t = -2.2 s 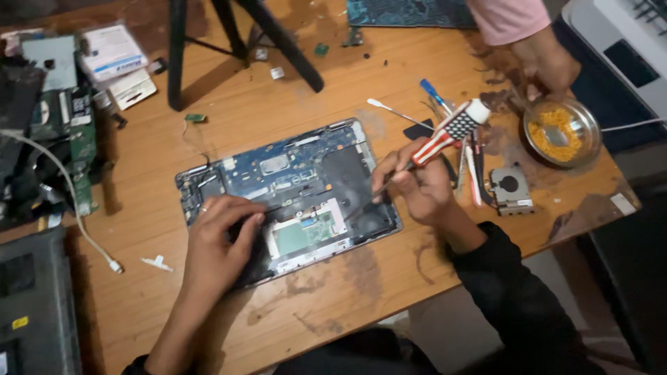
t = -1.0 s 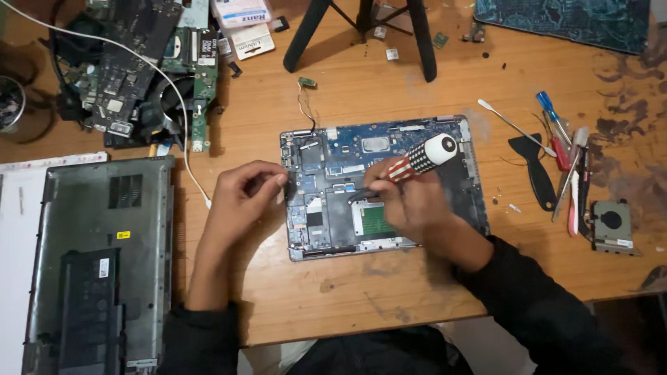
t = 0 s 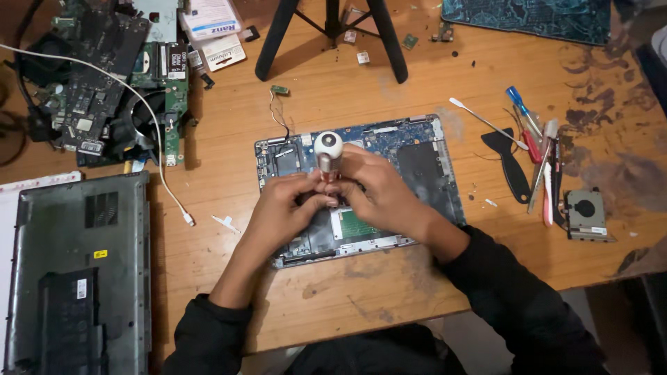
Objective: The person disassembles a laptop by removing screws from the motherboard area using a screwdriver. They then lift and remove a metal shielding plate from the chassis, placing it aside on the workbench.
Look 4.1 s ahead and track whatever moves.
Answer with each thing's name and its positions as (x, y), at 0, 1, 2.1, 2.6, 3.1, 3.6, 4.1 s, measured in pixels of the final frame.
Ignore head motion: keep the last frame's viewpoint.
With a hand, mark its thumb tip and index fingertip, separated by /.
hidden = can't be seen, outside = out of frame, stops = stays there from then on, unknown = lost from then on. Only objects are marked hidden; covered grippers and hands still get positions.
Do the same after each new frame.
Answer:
stars-and-stripes handled screwdriver: (329, 167) (332, 174) (327, 172) (377, 131) (433, 135) (442, 320) (436, 290)
left hand: (330, 199)/(326, 187) (337, 201)/(320, 191) (333, 202)/(321, 186) (327, 209)/(328, 200) (328, 208)/(324, 202) (475, 221)/(473, 215) (497, 220)/(497, 217)
right hand: (331, 185)/(327, 175) (331, 193)/(327, 178) (326, 194)/(324, 184) (361, 162)/(348, 150) (389, 169)/(381, 154) (377, 328)/(401, 305) (374, 277)/(388, 257)

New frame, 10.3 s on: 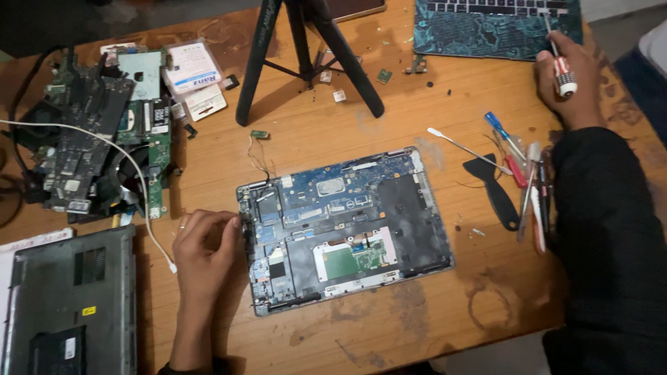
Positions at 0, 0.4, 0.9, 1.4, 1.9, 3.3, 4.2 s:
stars-and-stripes handled screwdriver: (560, 65) (561, 66) (560, 68) (458, 136) (317, 230) (202, 310) (206, 320)
left hand: (235, 219)/(232, 218) (232, 220)/(230, 218) (230, 221)/(227, 218) (225, 217)/(222, 216) (252, 270)/(248, 267) (238, 307)/(243, 285) (251, 306)/(248, 295)
right hand: (551, 59)/(554, 44) (553, 64)/(556, 48) (552, 67)/(555, 50) (532, 114)/(527, 107) (283, 262)/(288, 267) (245, 312)/(217, 312) (216, 321)/(210, 316)

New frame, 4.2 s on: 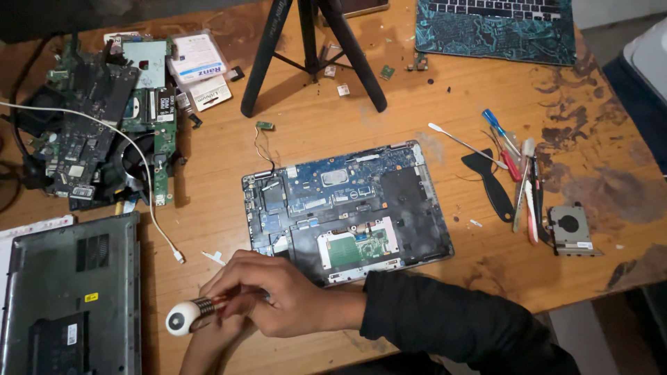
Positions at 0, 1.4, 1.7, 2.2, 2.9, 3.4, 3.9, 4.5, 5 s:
stars-and-stripes handled screwdriver: (212, 306) (199, 300) (197, 315) (210, 291) (211, 280) (232, 257) (277, 205) (353, 262) (395, 337)
left hand: (254, 295)/(251, 285) (234, 300)/(240, 289) (241, 306)/(235, 295) (177, 272)/(191, 249) (247, 294)/(239, 286) (252, 285)/(240, 277) (243, 284)/(252, 273) (247, 270)/(247, 268) (374, 221)/(372, 218)
right hand: (225, 305)/(220, 298) (236, 293)/(227, 285) (233, 305)/(226, 291) (242, 288)/(235, 284) (239, 300)/(239, 281) (243, 280)/(237, 272) (260, 242)/(254, 240) (300, 275)/(303, 271) (351, 325)/(352, 318)

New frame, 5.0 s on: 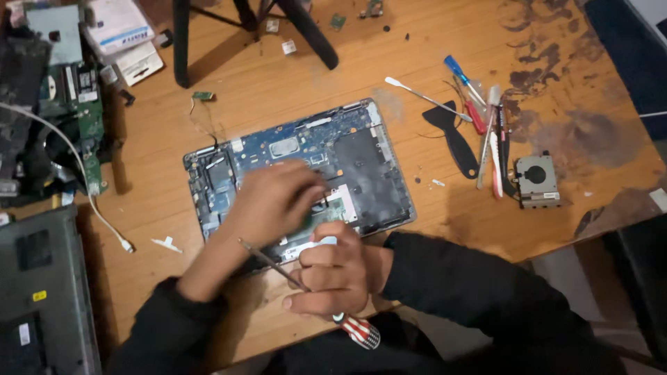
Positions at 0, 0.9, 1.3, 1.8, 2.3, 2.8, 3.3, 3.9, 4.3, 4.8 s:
stars-and-stripes handled screwdriver: (336, 316) (368, 302) (346, 256) (263, 166) (233, 140) (225, 148) (205, 168) (196, 188) (184, 187) (169, 180)
left hand: (319, 192)/(317, 188) (341, 140)/(347, 124) (88, 202)/(94, 204) (52, 242)/(76, 239) (124, 219)/(132, 213) (135, 220)/(143, 214) (209, 211)/(210, 201) (219, 206)/(214, 200) (219, 208)/(212, 199) (215, 198)/(201, 200)
right hand: (290, 307)/(287, 302) (315, 286)/(305, 276) (279, 244)/(272, 233) (210, 202)/(211, 215) (199, 176)/(215, 185) (206, 188)/(216, 189) (199, 208)/(203, 201) (190, 218)/(184, 183) (171, 212)/(182, 177) (184, 203)/(176, 187)

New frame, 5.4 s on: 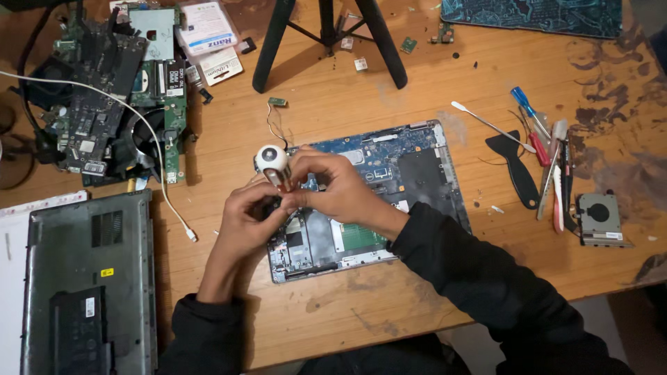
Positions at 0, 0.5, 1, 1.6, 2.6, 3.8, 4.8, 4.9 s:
stars-and-stripes handled screwdriver: (279, 177) (267, 185) (269, 172) (294, 148) (385, 228) (409, 291) (276, 107) (280, 104)
left hand: (290, 209)/(286, 198) (295, 212)/(283, 205) (294, 209)/(292, 195) (282, 199)/(281, 187) (359, 189)/(357, 174) (477, 178)/(482, 174) (241, 157)/(244, 152) (243, 158)/(245, 153)
right hand: (284, 205)/(291, 191) (280, 208)/(279, 195) (285, 192)/(276, 184) (295, 181)/(281, 177) (333, 273)/(324, 261) (363, 350)/(352, 323) (265, 130)/(270, 129) (264, 135)/(267, 135)

